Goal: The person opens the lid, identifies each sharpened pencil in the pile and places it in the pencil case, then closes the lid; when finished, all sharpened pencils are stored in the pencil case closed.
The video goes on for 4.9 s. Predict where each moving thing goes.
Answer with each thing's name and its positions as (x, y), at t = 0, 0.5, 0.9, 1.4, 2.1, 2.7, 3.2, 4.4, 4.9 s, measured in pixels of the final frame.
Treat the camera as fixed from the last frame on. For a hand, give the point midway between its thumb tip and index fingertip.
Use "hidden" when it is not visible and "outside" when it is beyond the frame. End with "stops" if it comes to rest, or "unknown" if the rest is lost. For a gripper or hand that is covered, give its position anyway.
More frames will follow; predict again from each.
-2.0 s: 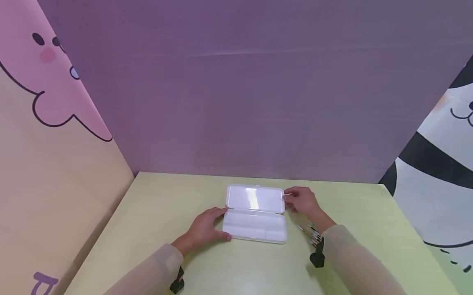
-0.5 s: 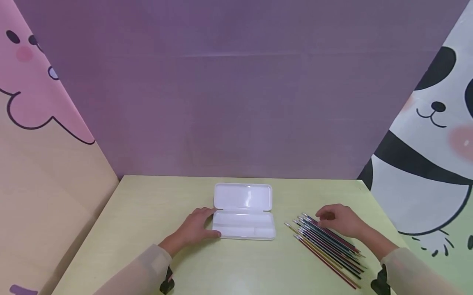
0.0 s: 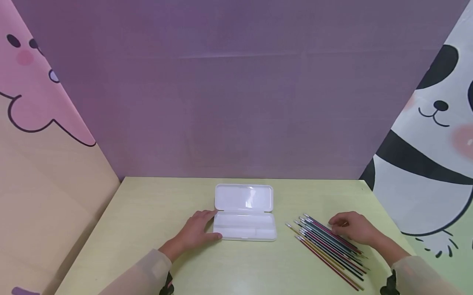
dark blue pencil: (333, 233) (333, 233) (333, 232) (334, 231) (320, 220) (263, 209) (246, 218) (245, 227) (245, 227)
right hand: (336, 224) (334, 225) (334, 225) (337, 226) (323, 218) (274, 209) (255, 217) (254, 223) (255, 219)

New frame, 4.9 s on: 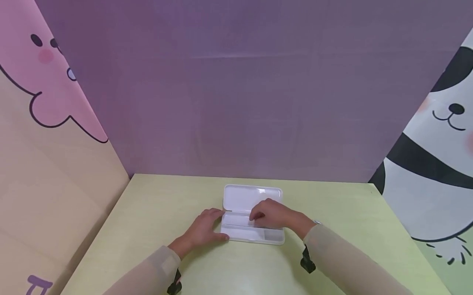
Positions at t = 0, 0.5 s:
right hand: (262, 219) (288, 214)

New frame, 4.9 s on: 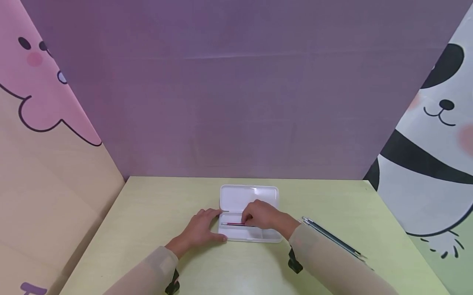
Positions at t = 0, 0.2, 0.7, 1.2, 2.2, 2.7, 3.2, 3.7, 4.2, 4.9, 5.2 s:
dark striped pencil: hidden hidden hidden (336, 238) (336, 238) (338, 236) (336, 231) (316, 211) (271, 208) (251, 218) (249, 222)
right hand: (252, 222) (254, 220) (277, 213) (319, 215) (334, 227) (333, 227) (331, 223) (314, 206) (273, 204) (252, 215) (252, 218)

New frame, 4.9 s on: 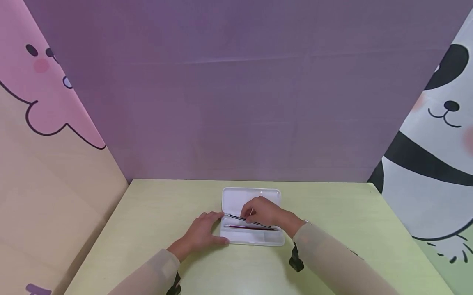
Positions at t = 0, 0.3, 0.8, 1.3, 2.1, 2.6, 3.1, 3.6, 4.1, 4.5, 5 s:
black patterned pencil: hidden hidden hidden hidden hidden (337, 242) (337, 242) (337, 239) (335, 236) (312, 218) (270, 210)
right hand: (253, 217) (253, 221) (253, 223) (253, 223) (301, 209) (332, 224) (335, 231) (335, 232) (334, 228) (314, 212) (276, 207)

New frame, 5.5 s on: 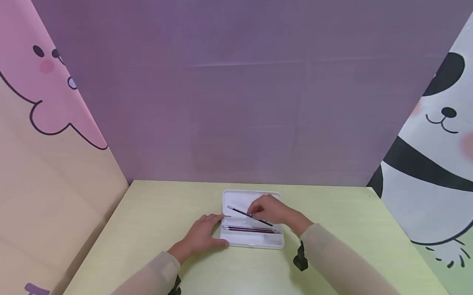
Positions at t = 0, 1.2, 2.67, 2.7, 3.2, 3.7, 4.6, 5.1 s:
black patterned pencil: (252, 217) (251, 227) stops
teal patterned pencil: hidden hidden (338, 250) (338, 250) (338, 250) (339, 246) (281, 214) (256, 219)
right hand: (260, 214) (258, 224) (324, 226) (325, 227) (332, 235) (332, 236) (282, 211) (258, 217)

